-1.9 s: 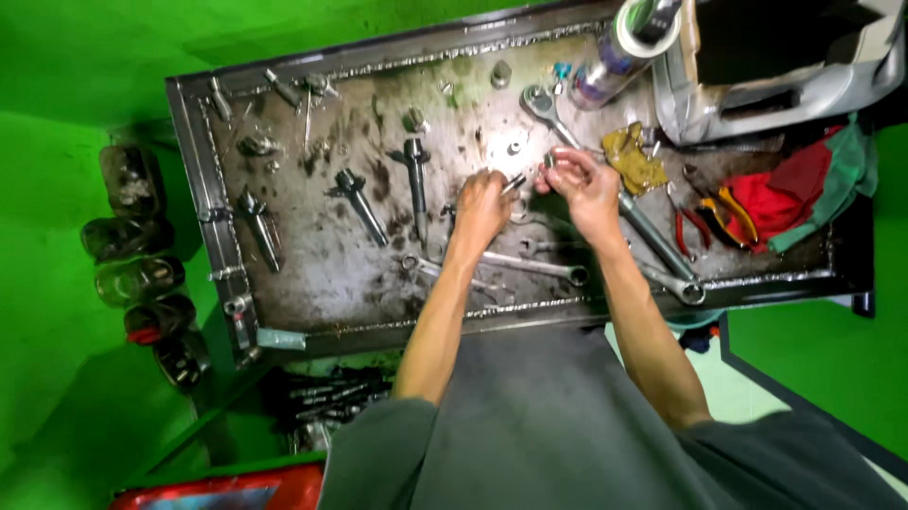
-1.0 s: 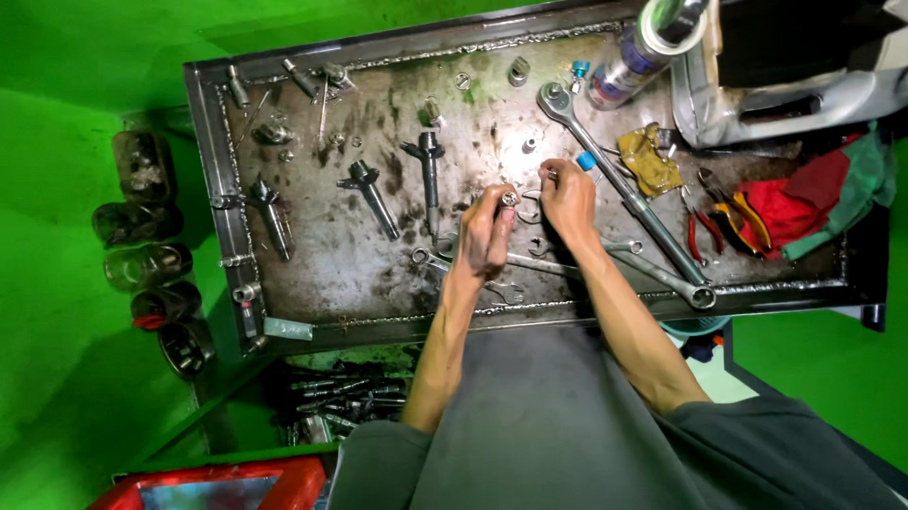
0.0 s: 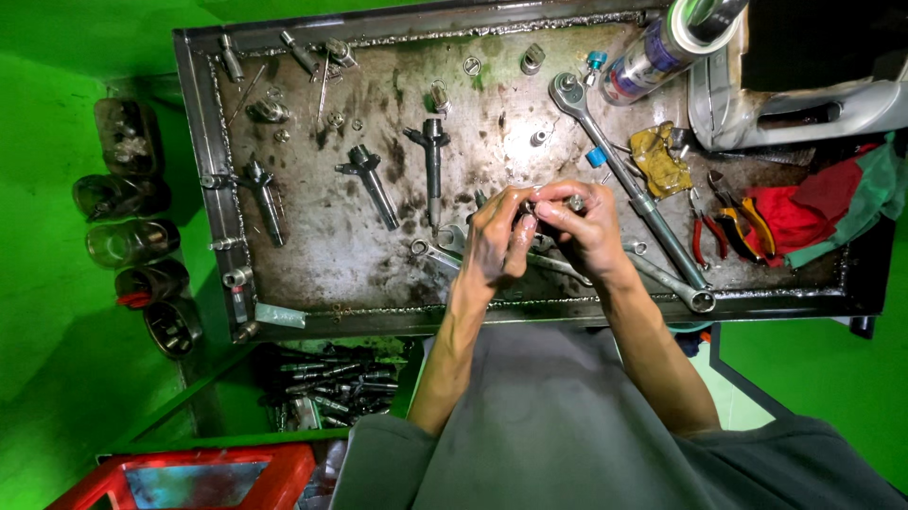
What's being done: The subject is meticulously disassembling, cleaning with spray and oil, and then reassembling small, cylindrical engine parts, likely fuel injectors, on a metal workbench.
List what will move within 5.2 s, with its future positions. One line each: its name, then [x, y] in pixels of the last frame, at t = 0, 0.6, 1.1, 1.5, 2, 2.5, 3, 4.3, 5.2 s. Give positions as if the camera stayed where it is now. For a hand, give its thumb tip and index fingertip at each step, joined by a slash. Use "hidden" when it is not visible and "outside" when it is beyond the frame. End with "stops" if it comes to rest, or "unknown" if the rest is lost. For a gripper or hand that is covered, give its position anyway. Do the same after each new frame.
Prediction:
dark steel fuel injector body: [522, 211] [522, 210] [518, 221] [517, 220] [530, 225] [528, 223] [526, 218] [485, 205] [504, 215]
small steel injector nozzle tip: [576, 204] [580, 196] [562, 203] [549, 212] [557, 222] [553, 217] [543, 210] [502, 181] [517, 197]
steel injector nozzle cap nut: [538, 139] [538, 139] [538, 139] [538, 139] [538, 139] [538, 139] [538, 139] [532, 137] [532, 184]
left hand: [524, 222]/[538, 201] [530, 217]/[540, 197] [520, 231]/[535, 221] [525, 230]/[539, 211] [536, 233]/[544, 214] [536, 229]/[542, 211] [541, 222]/[540, 206] [485, 204]/[503, 202] [520, 217]/[522, 206]
right hand: [533, 204]/[532, 191] [532, 206]/[534, 193] [567, 205]/[532, 191] [529, 230]/[550, 201] [572, 207]/[552, 210] [568, 201]/[548, 213] [548, 195]/[552, 204] [521, 144]/[525, 126] [521, 197]/[530, 164]

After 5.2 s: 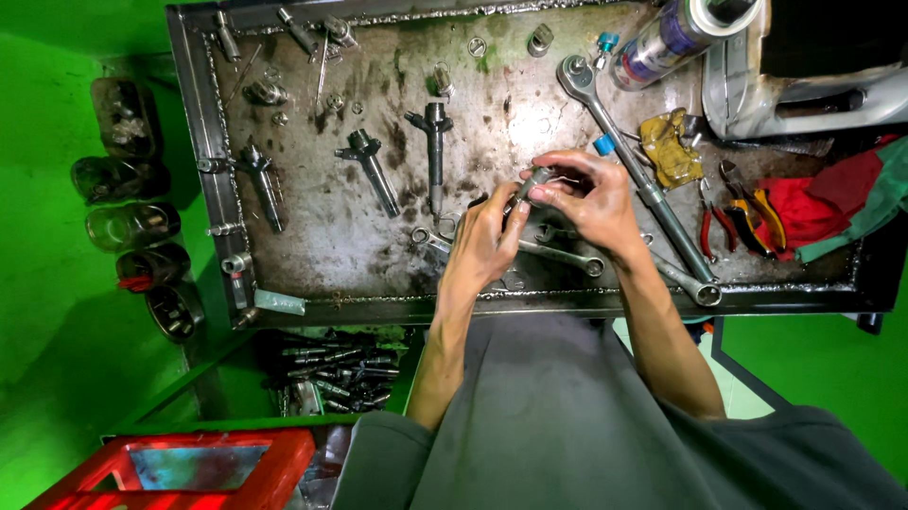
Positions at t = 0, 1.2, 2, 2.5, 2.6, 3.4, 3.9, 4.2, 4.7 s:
dark steel fuel injector body: [509, 207] [520, 201] [521, 191] [521, 183] [526, 184] [511, 180] [519, 182] [607, 182] [774, 169]
small steel injector nozzle tip: [524, 188] [541, 172] [523, 162] [526, 151] [536, 155] [515, 149] [524, 156] [620, 158] [692, 140]
steel injector nozzle cap nut: [539, 176] [590, 175] [546, 193] [547, 189] [552, 189] [541, 191] [590, 164] [692, 167] [847, 37]
left hand: [526, 210]/[528, 198] [529, 206]/[546, 183] [530, 192]/[543, 183] [524, 179]/[535, 173] [529, 185]/[532, 172] [517, 174]/[527, 176] [524, 189]/[539, 191] [610, 179]/[620, 189] [795, 160]/[787, 162]
right hand: [527, 189]/[538, 155] [612, 154]/[588, 156] [553, 165]/[546, 185] [547, 189]/[553, 184] [556, 190]/[556, 190] [584, 197]/[614, 131] [591, 172]/[599, 143] [660, 187]/[685, 152] [862, 42]/[878, 13]

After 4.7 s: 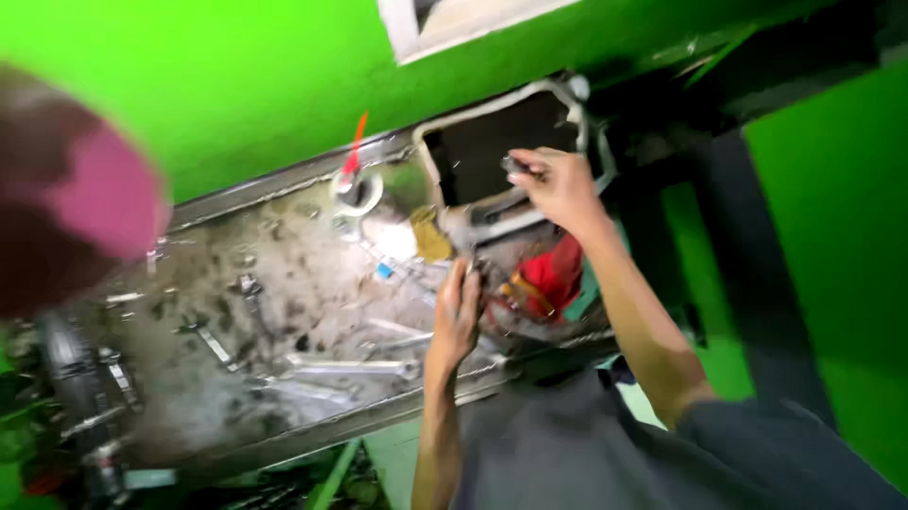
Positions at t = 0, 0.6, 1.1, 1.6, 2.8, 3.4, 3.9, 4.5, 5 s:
dark steel fuel injector body: [465, 282] [474, 255] [476, 271] [473, 271] [390, 333] [308, 334] [308, 321] [307, 324] [319, 331]
small steel injector nozzle tip: [406, 269] [472, 237] [476, 248] [474, 245] [396, 311] [313, 309] [313, 303] [314, 306] hidden
steel injector nozzle cap nut: [514, 166] [508, 153] [512, 154] [496, 167] [417, 302] [334, 250] [325, 257] [330, 278] [335, 308]
left hand: [472, 276]/[481, 272] [479, 254]/[490, 258] [480, 269]/[492, 268] [478, 261]/[487, 253] [392, 329]/[402, 315] [312, 331]/[329, 323] [308, 318]/[330, 314] [315, 326]/[326, 320] [320, 339]/[332, 312]
right hand: [509, 176]/[511, 156] [514, 163]/[511, 157] [516, 170]/[502, 145] [498, 180]/[490, 158] [403, 320]/[404, 297] [319, 272]/[317, 248] [307, 278]/[301, 256] [322, 296]/[315, 283] [328, 327]/[321, 304]

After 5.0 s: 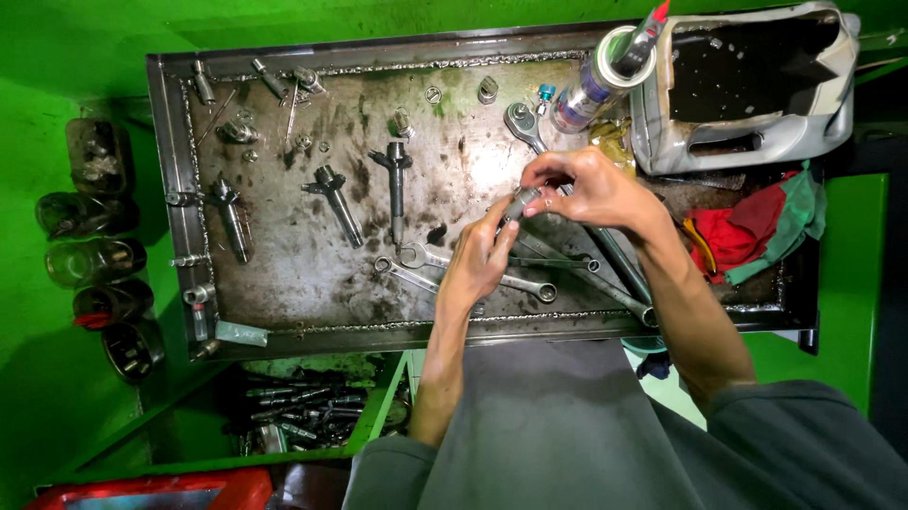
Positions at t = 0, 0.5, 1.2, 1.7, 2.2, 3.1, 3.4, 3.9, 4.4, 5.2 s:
dark steel fuel injector body: [504, 222] [507, 231] [507, 245] [506, 257] [502, 263] [490, 258] [486, 251] [492, 249] stops
steel injector nozzle cap nut: [522, 203] [513, 213] [510, 224] [510, 227] [504, 235] [495, 226] [490, 218] [495, 217] [500, 219] [500, 222]
left hand: [510, 229]/[518, 206] [515, 224]/[518, 191] [509, 215]/[519, 198] [506, 219]/[504, 203] [504, 223]/[503, 215] [496, 216]/[490, 201] [490, 202]/[482, 187] [497, 204]/[488, 192] [506, 210]/[499, 192] [509, 210]/[502, 194]
right hand: [528, 216]/[526, 188] [508, 234]/[502, 206] [506, 238]/[502, 223] [502, 241]/[508, 228] [489, 255]/[481, 233] [480, 256]/[491, 225] [488, 239]/[494, 210] [489, 243]/[480, 206] [485, 239]/[486, 219] [488, 244]/[482, 221]

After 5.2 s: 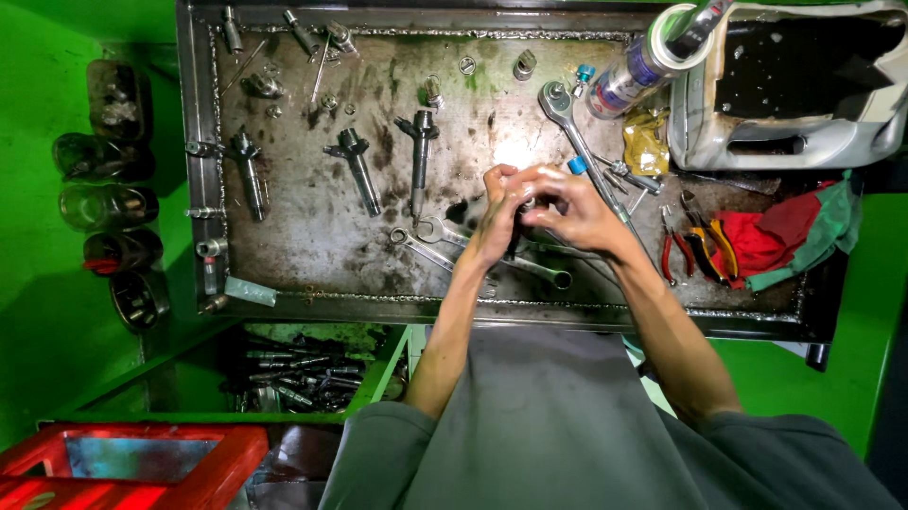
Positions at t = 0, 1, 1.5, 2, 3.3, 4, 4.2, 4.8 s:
right hand: [513, 222]/[509, 198] [509, 227]/[515, 181] [507, 227]/[519, 191] [514, 225]/[525, 190] [510, 236]/[525, 180] [511, 224]/[519, 197] [517, 219]/[509, 199] [514, 227]/[526, 198]

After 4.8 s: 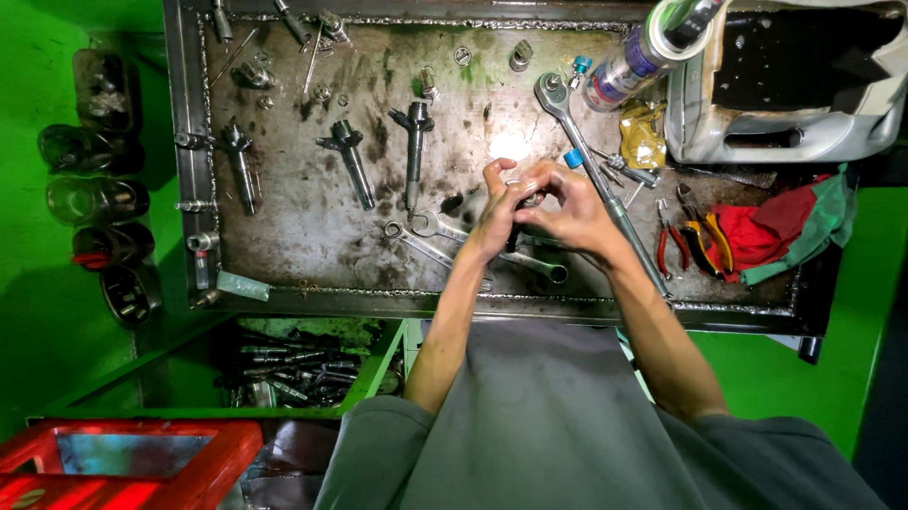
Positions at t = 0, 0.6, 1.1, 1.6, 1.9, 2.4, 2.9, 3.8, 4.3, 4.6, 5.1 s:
dark steel fuel injector body: [515, 231] [513, 232] [514, 226] [515, 225] [520, 216] [531, 208] [534, 189] [543, 194] [548, 190] [520, 158] [497, 154]
steel injector nozzle cap nut: [529, 197] [526, 195] [526, 196] [525, 197] [535, 190] [540, 166] [556, 140] [570, 162] [579, 170] hidden hidden
left hand: [538, 181]/[516, 163] [527, 181]/[511, 164] [535, 181]/[513, 161] [531, 184]/[510, 164] [517, 187]/[512, 151] [552, 238]/[548, 243] [546, 222]/[541, 215] [553, 223]/[546, 222] [557, 205]/[541, 187] [528, 144]/[542, 127] [491, 194]/[502, 155]
right hand: [510, 220]/[521, 191] [510, 218]/[522, 192] [514, 220]/[521, 200] [500, 229]/[499, 176] [523, 213]/[527, 191] [528, 187]/[519, 168] [531, 168]/[526, 141] [551, 120]/[591, 152] [575, 115]/[602, 151] [588, 143]/[591, 167] [495, 188]/[515, 138]

